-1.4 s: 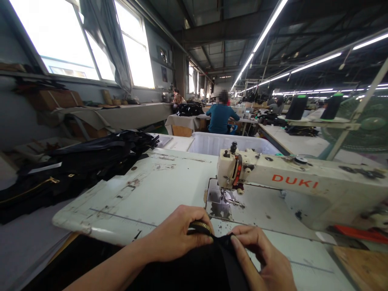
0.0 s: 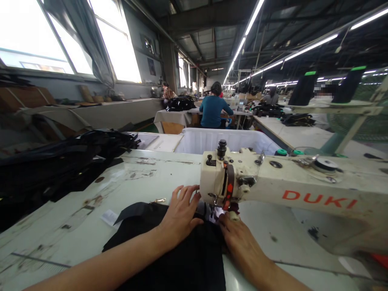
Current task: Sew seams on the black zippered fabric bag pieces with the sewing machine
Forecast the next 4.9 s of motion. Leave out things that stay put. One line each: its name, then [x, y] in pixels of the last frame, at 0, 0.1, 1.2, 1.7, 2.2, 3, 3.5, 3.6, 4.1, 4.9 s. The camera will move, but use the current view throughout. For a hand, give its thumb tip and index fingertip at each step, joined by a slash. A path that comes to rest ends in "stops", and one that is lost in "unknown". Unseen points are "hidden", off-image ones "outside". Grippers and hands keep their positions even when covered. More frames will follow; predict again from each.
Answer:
black zippered fabric bag piece: [170, 252] [168, 251] [165, 239] [166, 240] [164, 240] [163, 238] stops
left hand: [200, 218]/[203, 198] [202, 219]/[206, 215] [201, 226]/[204, 228] [210, 242]/[216, 236] [207, 241]/[212, 242] [209, 244]/[216, 241] [208, 246]/[215, 241] [209, 248]/[214, 243] [210, 243]/[211, 242] [212, 244]/[216, 242]
right hand: [224, 235]/[211, 227] [226, 236]/[214, 231] [222, 237]/[212, 227] [226, 244]/[222, 243] [227, 242]/[223, 243] [224, 234]/[225, 241] [218, 235]/[219, 242] [217, 238]/[213, 237] [221, 251]/[215, 233] [221, 254]/[215, 237]

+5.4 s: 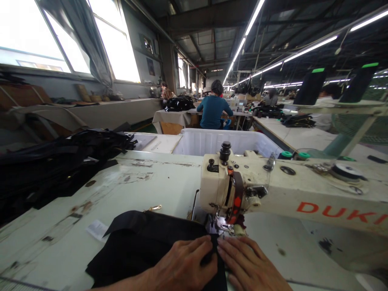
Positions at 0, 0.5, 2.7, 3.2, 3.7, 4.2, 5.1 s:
black zippered fabric bag piece: [158, 251] [159, 254] [158, 222] [161, 228] [161, 229] [162, 234] [163, 231]
left hand: [212, 259]/[217, 258] [215, 267]/[213, 260] [210, 245]/[211, 241] [209, 249]/[209, 242] [209, 250]/[208, 242] [210, 249]/[209, 242] [211, 247]/[211, 238]
right hand: [225, 269]/[219, 250] [224, 268]/[218, 252] [215, 248]/[216, 229] [216, 249]/[216, 230] [218, 251]/[215, 231] [222, 251]/[215, 230] [229, 250]/[223, 239]

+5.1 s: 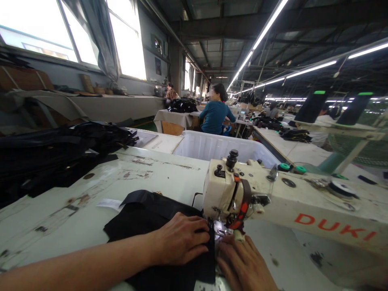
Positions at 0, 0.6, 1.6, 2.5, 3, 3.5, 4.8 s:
left hand: [207, 251]/[208, 243] [204, 253]/[213, 243] [202, 277]/[203, 276] [198, 262]/[207, 265] [200, 258]/[204, 261] [196, 270]/[215, 273] [206, 284]/[213, 280]
right hand: [226, 256]/[220, 245] [220, 268]/[215, 256] [218, 284]/[211, 274] [222, 283]/[214, 263] [218, 276]/[211, 275] outside/[202, 279] [224, 270]/[208, 254]

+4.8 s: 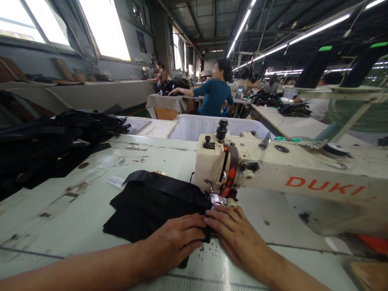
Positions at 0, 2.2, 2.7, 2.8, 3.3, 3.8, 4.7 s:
black zippered fabric bag piece: [158, 212] [159, 212] [158, 211] [159, 210] [161, 204] [157, 205] [158, 206]
left hand: [203, 243]/[209, 240] [203, 240]/[203, 245] [202, 244]/[209, 244] [201, 246]/[207, 245] [193, 241]/[203, 243] [193, 242]/[204, 244] [191, 245]/[202, 245]
right hand: [220, 232]/[205, 221] [220, 245]/[212, 244] [218, 246]/[214, 249] [218, 245]/[213, 247] [224, 219]/[211, 212] [217, 218]/[207, 212] [220, 214]/[206, 207]

